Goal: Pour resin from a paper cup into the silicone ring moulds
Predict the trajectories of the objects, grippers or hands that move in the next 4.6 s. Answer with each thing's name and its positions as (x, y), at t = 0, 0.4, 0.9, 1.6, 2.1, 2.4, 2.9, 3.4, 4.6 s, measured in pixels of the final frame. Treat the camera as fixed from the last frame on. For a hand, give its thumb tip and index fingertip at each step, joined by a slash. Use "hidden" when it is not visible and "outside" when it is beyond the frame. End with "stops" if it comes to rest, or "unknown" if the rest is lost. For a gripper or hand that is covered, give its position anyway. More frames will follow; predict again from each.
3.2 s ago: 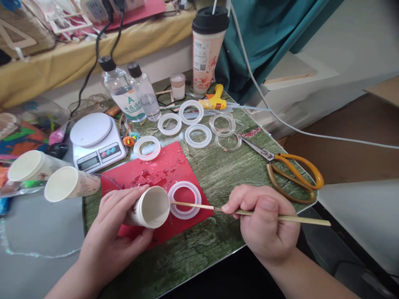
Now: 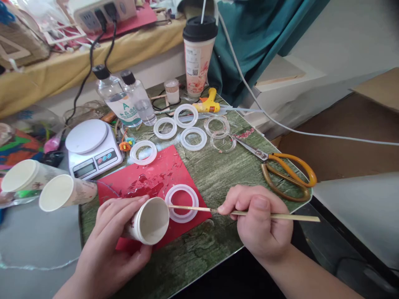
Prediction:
white paper cup of resin: (147, 221) (148, 221) (148, 223) (152, 227) (152, 226) (151, 227) (151, 226) (153, 229) (167, 228)
long wooden stirring stick: (243, 213) (244, 214) (242, 206) (238, 200) (240, 199) (239, 198) (238, 198) (237, 198) (240, 195)
left hand: (141, 226)/(146, 202) (141, 226)/(148, 203) (141, 228)/(148, 204) (144, 232)/(151, 208) (143, 232)/(152, 209) (143, 231)/(152, 208) (143, 231)/(152, 209) (144, 232)/(153, 210) (156, 230)/(166, 210)
right hand: (252, 195)/(235, 212) (252, 197)/(236, 212) (245, 184)/(228, 204) (243, 175)/(226, 197) (245, 175)/(230, 197) (244, 175)/(229, 196) (244, 174)/(229, 195) (244, 174)/(229, 195) (241, 173)/(225, 194)

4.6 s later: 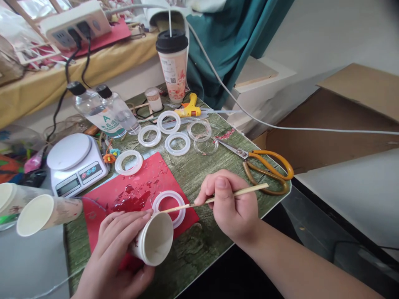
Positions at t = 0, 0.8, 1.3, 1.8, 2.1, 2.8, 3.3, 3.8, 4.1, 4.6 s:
white paper cup of resin: (153, 238) (140, 241) (124, 244) (121, 240) stops
long wooden stirring stick: (215, 199) (218, 212) (214, 218) (196, 185) (200, 177) (213, 177) (227, 194) (229, 212) (227, 223) (225, 231)
left hand: (143, 241)/(151, 220) (133, 244)/(131, 217) (128, 248)/(112, 220) (122, 245)/(106, 218) (123, 248)/(103, 220) (124, 246)/(106, 219) stops
right hand: (214, 177)/(204, 198) (210, 199)/(197, 216) (201, 204)/(189, 222) (165, 184)/(167, 191) (172, 174)/(173, 177) (184, 171)/(185, 174) (187, 182)/(185, 181) (184, 202)/(183, 200) (181, 211)/(179, 213) (178, 215)/(172, 218)

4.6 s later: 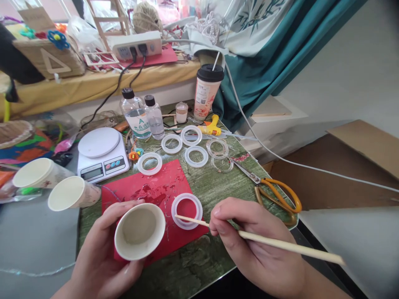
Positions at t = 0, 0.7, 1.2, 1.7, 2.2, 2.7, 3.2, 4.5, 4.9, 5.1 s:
white paper cup of resin: (140, 232) (139, 231) (141, 227) (140, 225) (140, 222) (139, 221) (138, 220) (145, 218) (148, 219) (149, 220)
long wooden stirring stick: (258, 238) (239, 222) (237, 220) (262, 242) (246, 236) (232, 231) (231, 217) (235, 206) (230, 201) (221, 195)
translucent silicone ring mould: (187, 211) (182, 209) (182, 209) (182, 209) (178, 209) (177, 216) (178, 207) (178, 205) (179, 201) (179, 201)
left hand: (140, 239)/(133, 209) (139, 238)/(135, 206) (140, 235)/(134, 206) (142, 233)/(134, 203) (143, 229)/(135, 201) (143, 229)/(132, 201) (143, 227)/(132, 201) (143, 226)/(140, 200) (145, 227)/(145, 202) (147, 229)/(147, 203)
right hand: (210, 219)/(209, 219) (205, 211)/(204, 210) (201, 209)/(200, 207) (214, 223)/(213, 221) (206, 223)/(203, 222) (202, 219)/(200, 216) (202, 204)/(202, 201) (222, 188)/(221, 193) (222, 182)/(222, 186) (217, 174)/(219, 179)

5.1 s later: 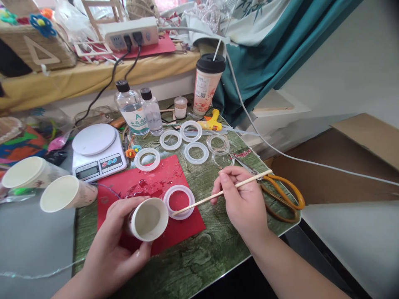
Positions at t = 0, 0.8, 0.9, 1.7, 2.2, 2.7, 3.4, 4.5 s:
long wooden stirring stick: (222, 193) (224, 194) (225, 197) (226, 201) (224, 198) stops
right hand: (218, 171)/(220, 176) (220, 174)/(221, 177) (222, 177)/(221, 179) (211, 186)/(210, 183) (212, 182)/(212, 181) (213, 182)/(213, 182) stops

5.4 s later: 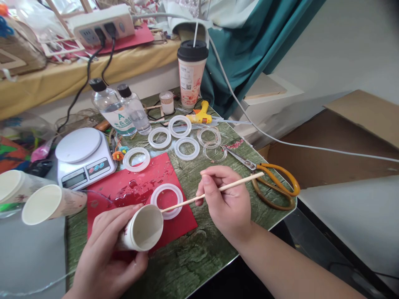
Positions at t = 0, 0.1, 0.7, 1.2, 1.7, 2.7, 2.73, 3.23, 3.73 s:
white paper cup of resin: (142, 228) (141, 229) (142, 229) (141, 228) (141, 228) (137, 228) (137, 228) (127, 226) (125, 222)
long wooden stirring stick: (212, 193) (211, 192) (211, 192) (213, 192) (213, 192) (211, 192) (211, 192) (221, 208) (246, 231)
left hand: (137, 233)/(138, 211) (137, 234)/(138, 211) (138, 234)/(139, 212) (137, 233)/(139, 212) (137, 233)/(138, 212) (135, 234)/(131, 209) (135, 235)/(131, 209) (131, 231)/(115, 207) (130, 228)/(112, 204)
right hand: (201, 176)/(201, 177) (201, 176)/(201, 176) (201, 176)/(202, 176) (199, 178)/(201, 178) (200, 177)/(201, 177) (201, 177)/(202, 177) (201, 177)/(202, 178) (209, 195)/(205, 193) (228, 217)/(224, 208)

